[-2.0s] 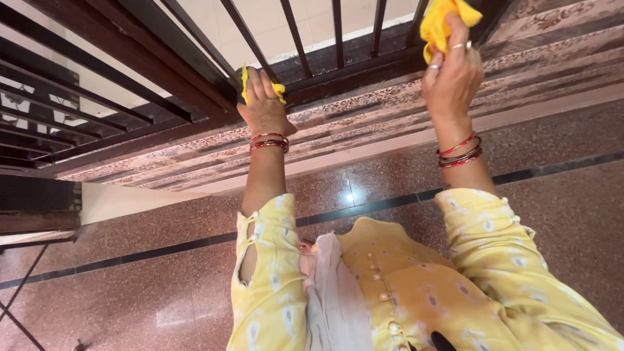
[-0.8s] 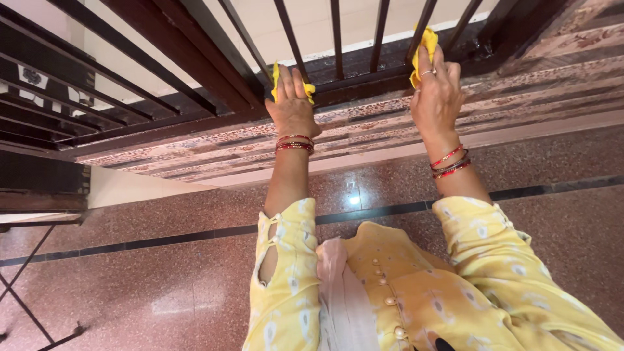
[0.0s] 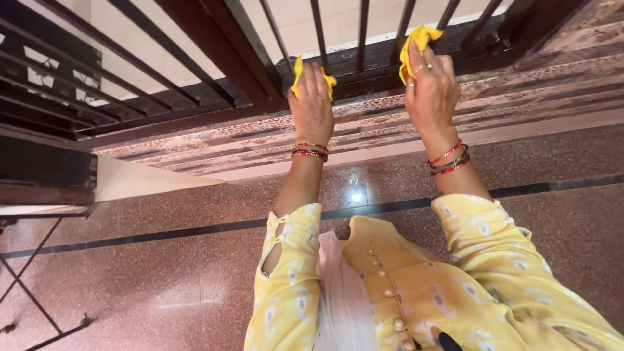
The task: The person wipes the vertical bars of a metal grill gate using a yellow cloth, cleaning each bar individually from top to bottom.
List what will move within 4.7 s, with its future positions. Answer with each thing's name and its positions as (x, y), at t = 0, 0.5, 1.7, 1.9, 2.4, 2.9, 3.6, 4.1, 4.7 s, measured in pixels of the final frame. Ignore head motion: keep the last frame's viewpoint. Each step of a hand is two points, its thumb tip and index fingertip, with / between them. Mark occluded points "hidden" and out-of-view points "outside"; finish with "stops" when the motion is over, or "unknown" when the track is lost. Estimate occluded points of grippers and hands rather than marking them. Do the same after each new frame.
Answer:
yellow cloth: (311, 78) (334, 71) (347, 66) (346, 66) (337, 66) (336, 67) (335, 67) (337, 66) (339, 64)
yellow cloth: (416, 49) (399, 42) (318, 58) (311, 56) (449, 37) (529, 35) (499, 50) (486, 12) (471, 49)
left hand: (323, 100)/(314, 65) (336, 83)/(337, 54) (354, 78)/(340, 54) (346, 76)/(338, 52) (343, 78)/(335, 54) (339, 77)/(332, 54) (337, 76)/(332, 53) (339, 77)/(334, 53) (342, 75)/(336, 48)
right hand: (411, 70)/(412, 44) (403, 76)/(401, 45) (327, 87)/(329, 72) (326, 87)/(331, 62) (444, 83)/(446, 62) (533, 46)/(562, 19) (501, 50)/(501, 44) outside (472, 56)/(477, 45)

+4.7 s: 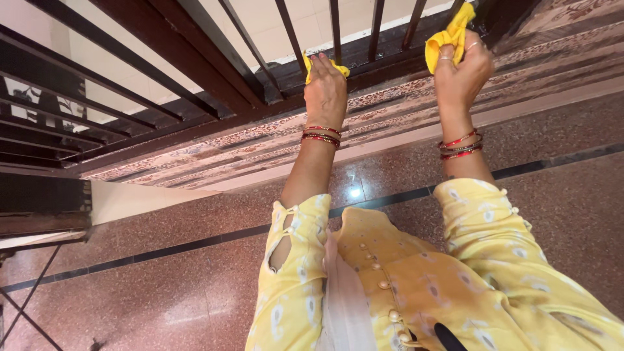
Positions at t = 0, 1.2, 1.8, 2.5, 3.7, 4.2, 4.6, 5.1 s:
yellow cloth: (325, 67) (325, 69) (326, 71) (327, 71) (345, 48) (290, 55) (307, 44) (304, 76)
yellow cloth: (449, 41) (407, 45) (368, 37) (375, 50) (378, 54) stops
left hand: (328, 77)/(320, 53) (326, 82)/(319, 55) (328, 80)/(320, 54) (331, 82)/(323, 53) (348, 66)/(333, 36) (306, 60)/(268, 45) (314, 62)/(301, 38) (309, 88)/(289, 67)
right hand: (450, 47)/(453, 36) (411, 61)/(414, 38) (372, 48)/(386, 16) (388, 59)/(384, 29) (387, 60)/(393, 34) (397, 68)/(394, 38) (397, 70)/(393, 38) (397, 66)/(389, 42)

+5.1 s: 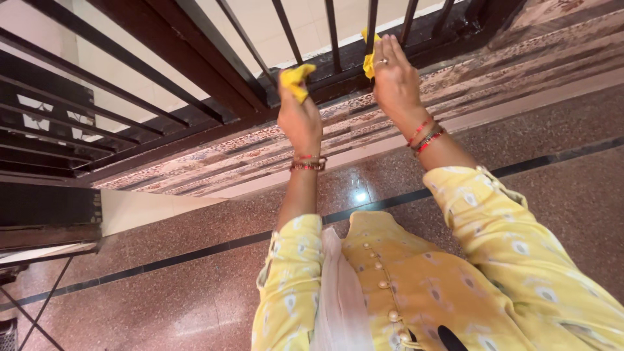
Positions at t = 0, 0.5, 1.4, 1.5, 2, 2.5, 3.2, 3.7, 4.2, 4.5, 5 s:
yellow cloth: (296, 80) (255, 45) (277, 99) (284, 92) stops
yellow cloth: (371, 57) (325, 33) (351, 64) (348, 52) (335, 61) (338, 71) (308, 73) (333, 47) (320, 52) (330, 86) (348, 33)
left hand: (302, 91)/(282, 72) (265, 56)/(235, 33) (280, 113)/(263, 93) (288, 105)/(265, 83) (294, 104)/(287, 79) (321, 113)/(285, 73) (321, 127)/(292, 73) (316, 126)/(288, 71) (311, 123)/(289, 71) (309, 124)/(284, 73) (305, 122)/(284, 74)
right hand: (388, 66)/(378, 42) (334, 37)/(339, 9) (359, 72)/(358, 47) (365, 69)/(356, 46) (346, 76)/(339, 53) (352, 84)/(338, 66) (325, 95)/(310, 73) (353, 57)/(342, 33) (339, 65)/(322, 50) (344, 86)/(331, 79) (364, 53)/(348, 30)

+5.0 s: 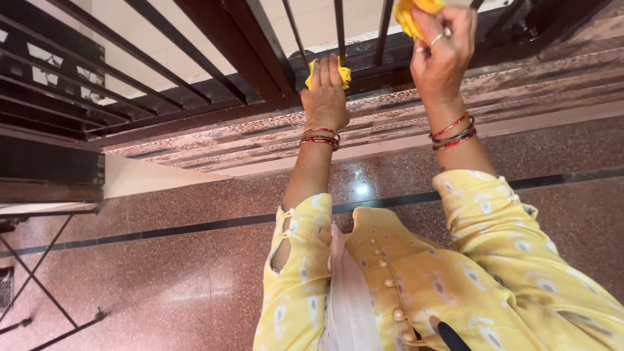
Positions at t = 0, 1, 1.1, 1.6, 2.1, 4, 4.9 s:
yellow cloth: (415, 15) (472, 14) (469, 15) (442, 37) (527, 6) hidden (512, 40)
left hand: (341, 106)/(328, 53) (355, 116)/(327, 55) (351, 114)/(328, 54) (354, 115)/(328, 54) (348, 112)/(330, 53) (350, 113)/(316, 58) (353, 114)/(318, 58)
right hand: (427, 39)/(417, 12) (486, 9)/(491, 5) (483, 20)/outside (455, 57)/(446, 36) (539, 0)/(548, 5) unknown

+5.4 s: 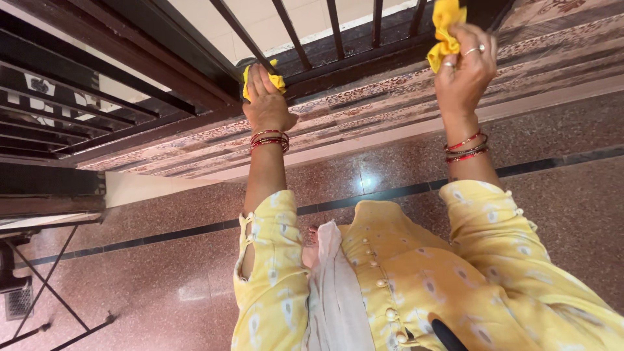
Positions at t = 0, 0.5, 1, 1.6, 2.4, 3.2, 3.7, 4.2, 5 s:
yellow cloth: (445, 33) (422, 34) (375, 45) (348, 40) (296, 32) (325, 0) (330, 56) outside outside
left hand: (299, 117)/(256, 65) (300, 118)/(256, 65) (296, 119)/(258, 65) (278, 103)/(263, 66) (284, 112)/(265, 63) (284, 112)/(265, 63) (286, 114)/(262, 61) (287, 115)/(262, 62) (294, 120)/(268, 65)
right hand: (455, 48)/(451, 29) (428, 52)/(425, 22) (377, 74)/(374, 61) (268, 116)/(273, 103) (305, 52)/(289, 39) (346, 26)/outside (351, 68)/(333, 56) (392, 25)/outside (456, 1)/outside

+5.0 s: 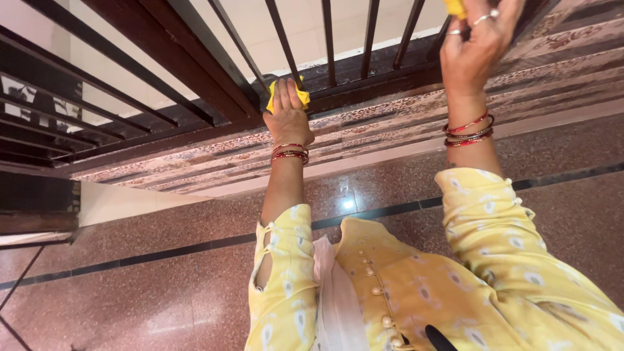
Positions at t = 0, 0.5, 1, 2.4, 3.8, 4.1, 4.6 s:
yellow cloth: (455, 8) (422, 55) (501, 4) (327, 88) (408, 18) (399, 47) (451, 13)
right hand: (465, 28)/outside (435, 67)/(427, 51) (501, 19)/outside (330, 116)/(321, 105) (412, 32)/(431, 1) (406, 59)/(413, 35) (467, 12)/outside

